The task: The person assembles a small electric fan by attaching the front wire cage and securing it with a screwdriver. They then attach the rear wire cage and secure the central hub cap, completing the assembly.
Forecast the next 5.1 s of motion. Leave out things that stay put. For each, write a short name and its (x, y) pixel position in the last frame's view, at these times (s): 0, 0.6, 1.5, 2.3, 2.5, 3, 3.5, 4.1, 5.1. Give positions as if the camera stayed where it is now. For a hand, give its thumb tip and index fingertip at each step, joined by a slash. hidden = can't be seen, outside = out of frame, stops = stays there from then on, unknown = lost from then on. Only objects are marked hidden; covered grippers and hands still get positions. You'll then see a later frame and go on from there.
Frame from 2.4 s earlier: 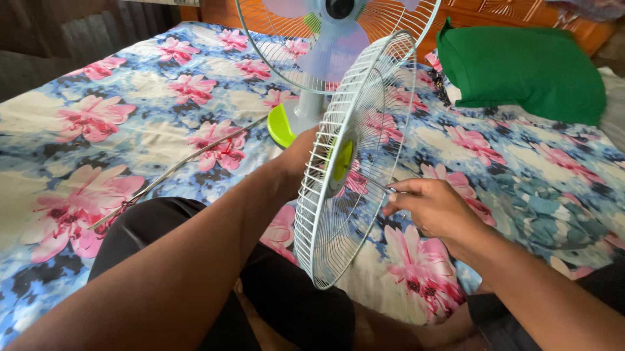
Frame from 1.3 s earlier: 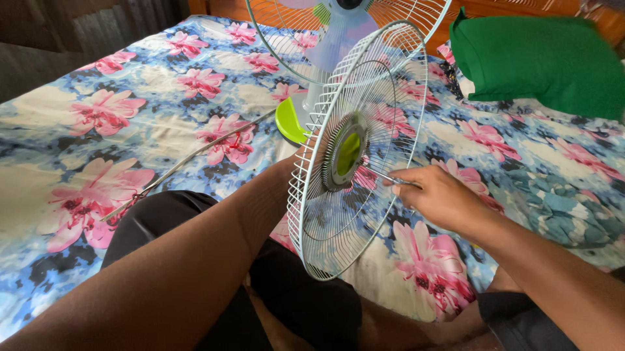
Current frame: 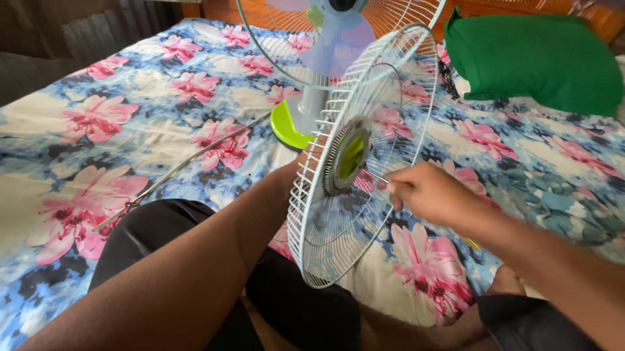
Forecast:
white wire fan grille: (354, 156) (352, 158) (351, 156) (350, 157) (350, 157) (354, 157) (324, 159) (292, 192) (292, 192)
round lime green hub cap: (350, 157) (347, 159) (346, 157) (343, 158) (343, 158) (347, 158) (309, 158) (184, 141) (358, 166)
clear-handled screwdriver: (387, 181) (392, 185) (402, 192) (393, 191) (396, 198) (384, 190) (435, 208) (450, 209) (405, 178)
left hand: (344, 128)/(363, 137) (342, 126)/(363, 134) (338, 122)/(361, 133) (337, 118)/(360, 141) (337, 118)/(360, 140) (340, 119)/(365, 138) (303, 117)/(325, 130) (162, 100)/(175, 119) (356, 154)/(347, 149)
right hand: (386, 186)/(388, 201) (392, 189)/(381, 190) (397, 183)/(385, 191) (388, 197)/(391, 189) (387, 196)/(390, 189) (360, 171)/(366, 180) (413, 199)/(420, 207) (432, 191)/(430, 194) (379, 175)/(389, 180)

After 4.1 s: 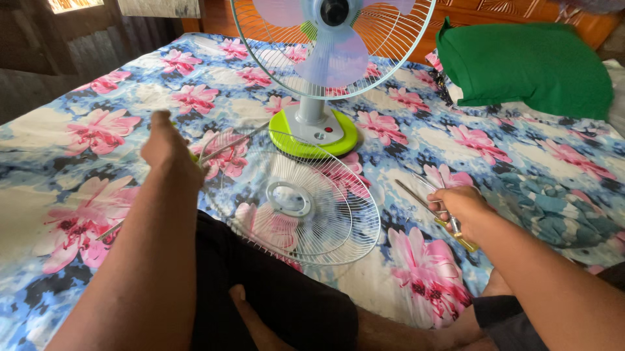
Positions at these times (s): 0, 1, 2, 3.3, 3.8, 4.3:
round lime green hub cap: (187, 151) (358, 173) (328, 155) (324, 163) (331, 166) (384, 157)
clear-handled screwdriver: (450, 214) (403, 185) (406, 265) stops
clear toothbrush: (430, 184) hidden (446, 182) (354, 164) (347, 169) (424, 169)
left hand: (165, 112)/(178, 129) (355, 162)/(346, 157) (336, 145)/(350, 140) (296, 132)/(341, 118) (306, 134)/(350, 122) (332, 145)/(359, 141)
right hand: (432, 197)/(431, 200) (378, 182)/(389, 187) (449, 189)/(454, 181) (355, 177)/(339, 157) (354, 184)/(344, 164) (403, 145)/(401, 150)

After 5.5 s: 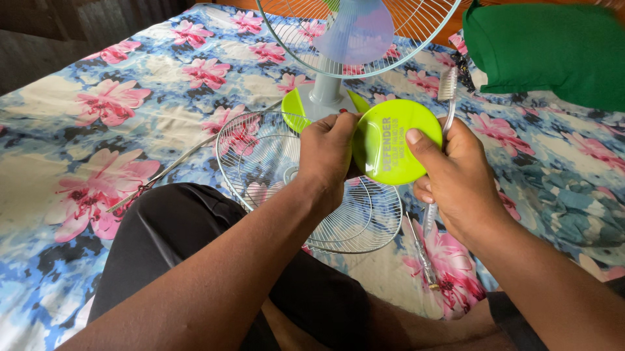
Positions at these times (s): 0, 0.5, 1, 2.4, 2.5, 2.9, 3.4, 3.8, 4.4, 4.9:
round lime green hub cap: (397, 141) (399, 142) (398, 142) (398, 145) (399, 145) (385, 136) (339, 124) (337, 124) (346, 135) (372, 144)
clear toothbrush: (441, 151) (441, 151) (440, 153) (438, 162) (437, 162) (433, 159) (404, 136) (377, 154) (386, 144) (388, 139)
left hand: (354, 114)/(368, 123) (355, 113)/(371, 117) (358, 114)/(368, 120) (356, 124)/(373, 129) (354, 127)/(372, 128) (347, 114)/(360, 125) (297, 91)/(347, 88) (299, 85)/(349, 77) (313, 95)/(363, 92) (345, 97)/(395, 113)
right hand: (415, 133)/(417, 136) (416, 132)/(415, 135) (415, 132)/(414, 136) (423, 132)/(419, 142) (429, 132)/(421, 142) (422, 143)/(427, 149) (394, 147)/(379, 133) (382, 157)/(382, 138) stops

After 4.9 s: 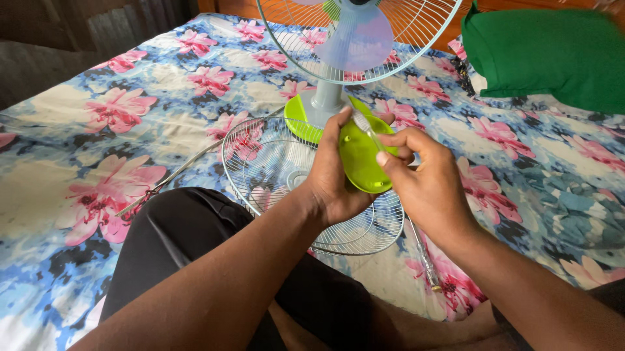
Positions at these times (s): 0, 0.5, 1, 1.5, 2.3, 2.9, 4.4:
white wire fan grille: (308, 183) (308, 183) (308, 183) (308, 183) (308, 183) (389, 131) (388, 128)
round lime green hub cap: (367, 153) (339, 151) (355, 156) (315, 142) (178, 106) (188, 110) (318, 172)
clear toothbrush: (381, 148) (381, 171) (385, 158) (365, 191) (490, 262) stops
left hand: (339, 108)/(388, 123) (314, 113)/(360, 116) (323, 115)/(370, 119) (285, 108)/(324, 104) (123, 92)/(169, 78) (132, 83)/(182, 90) (261, 139)/(320, 134)
right hand: (381, 163)/(380, 148) (377, 180)/(377, 165) (372, 175)/(370, 160) (374, 200)/(365, 192) (337, 267)/(319, 230) (522, 111)/(482, 111) (449, 164)/(432, 148)

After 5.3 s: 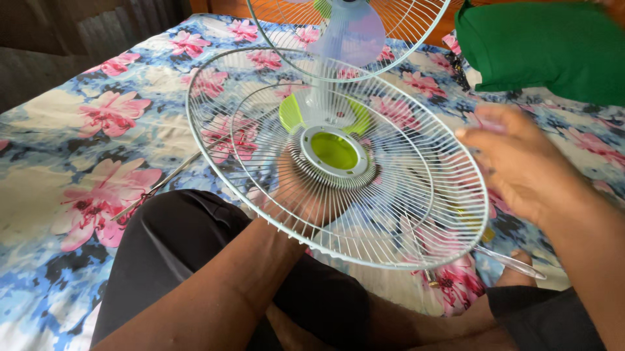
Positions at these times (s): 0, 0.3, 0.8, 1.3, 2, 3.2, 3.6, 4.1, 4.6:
white wire fan grille: (335, 156) (344, 154) (346, 151) (336, 151) (330, 153) (341, 147) (341, 148) (342, 139) (334, 145)
round lime green hub cap: (333, 152) (340, 146) (340, 145) (332, 145) (328, 146) (338, 141) (339, 141) (331, 139) (332, 137)
left hand: (297, 129)/(349, 119) (298, 129)/(340, 111) (300, 125)/(333, 113) (291, 126)/(324, 112) (278, 129)/(332, 110) (308, 115)/(337, 107) (309, 113)/(337, 107) (292, 118)/(327, 102) (290, 110)/(327, 99)
right hand: (464, 131)/(468, 111) (470, 145)/(463, 124) (474, 145)/(469, 122) (474, 140)/(467, 120) (465, 143)/(460, 120) (473, 143)/(466, 119) (475, 142)/(470, 119) (483, 138)/(474, 113) (466, 141)/(465, 116)

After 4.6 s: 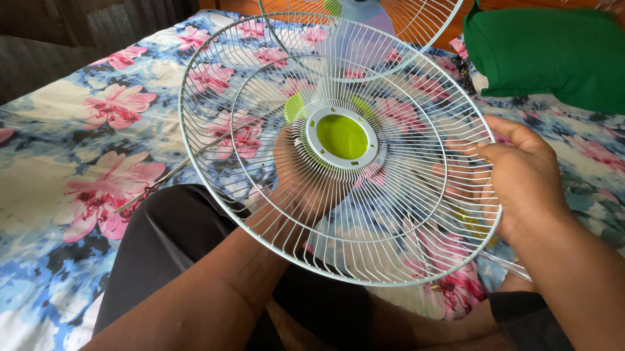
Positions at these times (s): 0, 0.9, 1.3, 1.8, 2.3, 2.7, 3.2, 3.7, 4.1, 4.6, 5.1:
white wire fan grille: (342, 144) (344, 146) (345, 146) (346, 148) (344, 147) (347, 147) (349, 151) (338, 145) (281, 121) (336, 147) (354, 163)
round lime green hub cap: (341, 137) (345, 139) (345, 139) (345, 141) (344, 139) (347, 140) (347, 145) (334, 139) (288, 120) (333, 141) (350, 153)
left hand: (299, 108)/(337, 98) (294, 115)/(345, 103) (298, 117)/(348, 106) (298, 116)/(346, 105) (294, 118)/(344, 104) (298, 117)/(347, 108) (303, 121)/(350, 111) (300, 114)/(339, 102) (235, 110)/(279, 91) (295, 117)/(341, 104) (320, 125)/(362, 118)
right hand: (475, 145)/(475, 119) (481, 143)/(483, 120) (483, 142)/(482, 118) (482, 141)/(482, 120) (483, 142)/(483, 119) (481, 145)/(483, 121) (477, 149)/(479, 124) (513, 133)/(489, 136) (433, 209)/(429, 202) (486, 125)/(484, 120) (462, 91)/(464, 75)

